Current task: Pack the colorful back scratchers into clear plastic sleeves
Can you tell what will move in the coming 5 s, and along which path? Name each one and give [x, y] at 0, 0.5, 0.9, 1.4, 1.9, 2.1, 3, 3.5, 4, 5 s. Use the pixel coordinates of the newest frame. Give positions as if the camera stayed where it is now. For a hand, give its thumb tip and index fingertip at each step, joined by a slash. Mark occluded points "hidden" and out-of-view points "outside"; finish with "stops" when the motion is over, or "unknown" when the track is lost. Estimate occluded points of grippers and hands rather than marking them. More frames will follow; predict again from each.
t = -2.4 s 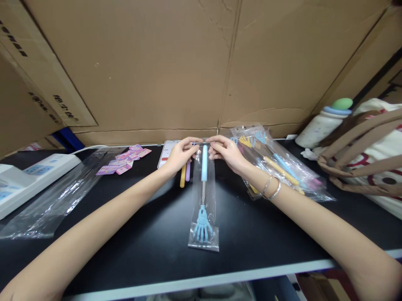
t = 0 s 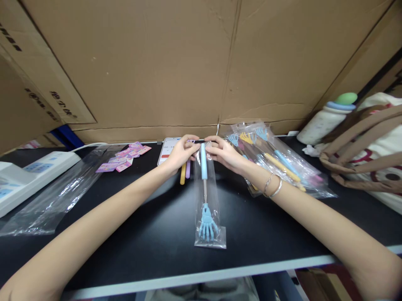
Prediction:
blue back scratcher in a clear sleeve: [205, 192] [206, 194] [205, 192] [205, 192] [205, 193] [206, 193] [206, 191] [204, 186] [204, 159] [205, 184]
left hand: [202, 145]/[199, 142] [202, 146]/[200, 143] [203, 144]/[202, 148] [207, 146]/[200, 156] [207, 147]/[199, 157] [206, 147]/[199, 157] [203, 139]/[200, 156] [205, 145]/[200, 150] [205, 117]/[204, 117] [202, 210]/[200, 211]
right hand: [205, 149]/[206, 142] [204, 144]/[203, 152] [204, 142]/[207, 152] [204, 144]/[206, 152] [204, 147]/[208, 154] [205, 147]/[208, 154] [206, 143]/[205, 151] [205, 145]/[208, 150] [214, 119]/[214, 119] [218, 211]/[216, 218]

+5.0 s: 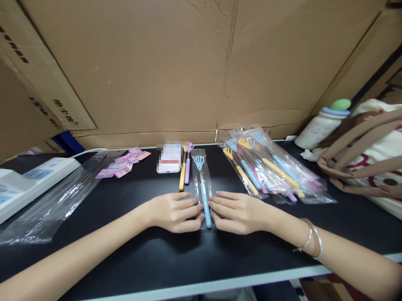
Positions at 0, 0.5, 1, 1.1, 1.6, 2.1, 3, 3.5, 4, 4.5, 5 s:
left hand: [200, 216]/[198, 218] [197, 214]/[200, 215] [194, 220]/[197, 218] [194, 219]/[198, 218] [191, 216]/[202, 215] [191, 214]/[202, 216] [188, 206]/[200, 210] [191, 200]/[203, 200] [193, 200]/[204, 197] [192, 199]/[201, 199] [192, 199]/[200, 200]
right hand: [216, 217]/[215, 225] [218, 210]/[214, 217] [222, 213]/[217, 218] [221, 213]/[218, 218] [218, 214]/[219, 218] [217, 215]/[219, 218] [219, 208]/[215, 213] [219, 198]/[213, 198] [217, 198]/[208, 196] [218, 198]/[210, 197] [217, 199]/[210, 199]

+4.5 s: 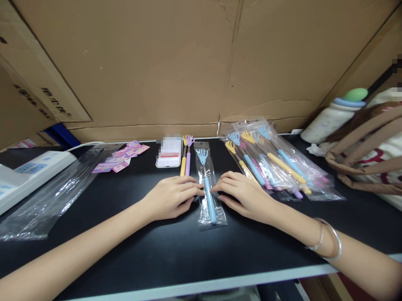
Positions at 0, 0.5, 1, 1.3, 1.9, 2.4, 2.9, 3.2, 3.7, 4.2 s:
left hand: [193, 195]/[203, 195] [193, 196]/[201, 196] [194, 196]/[201, 197] [193, 197]/[201, 198] [193, 197]/[201, 197] [193, 197]/[200, 197] [193, 197]/[199, 198] [193, 196]/[199, 197] [193, 198]/[205, 199] [196, 203]/[208, 203]
right hand: [220, 195]/[212, 193] [220, 195]/[212, 195] [220, 196]/[213, 196] [221, 198]/[213, 197] [221, 199]/[213, 198] [221, 198]/[212, 197] [223, 191]/[218, 191] [222, 199]/[220, 199] [223, 194]/[218, 188] [215, 183]/[214, 179]

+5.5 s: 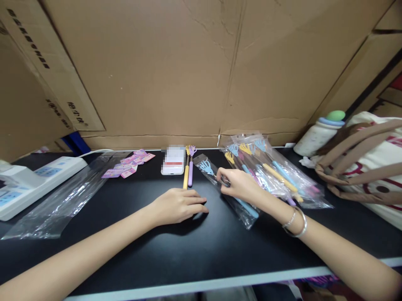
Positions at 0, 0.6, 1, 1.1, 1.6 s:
blue back scratcher in a clear sleeve: [227, 188] [263, 159] [277, 164] [277, 164] [284, 166]
right hand: [226, 186]/[221, 181] [262, 154]/[262, 149] [274, 159]/[271, 156] [274, 159]/[270, 157] [245, 157]/[243, 159]

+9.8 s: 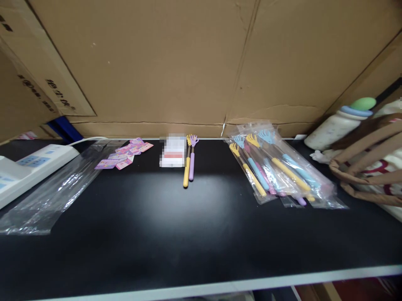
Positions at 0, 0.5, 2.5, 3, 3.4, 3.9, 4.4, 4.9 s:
empty clear plastic sleeve: [64, 186] [64, 186] hidden [177, 190] [189, 214] [187, 199] [213, 174] [214, 177]

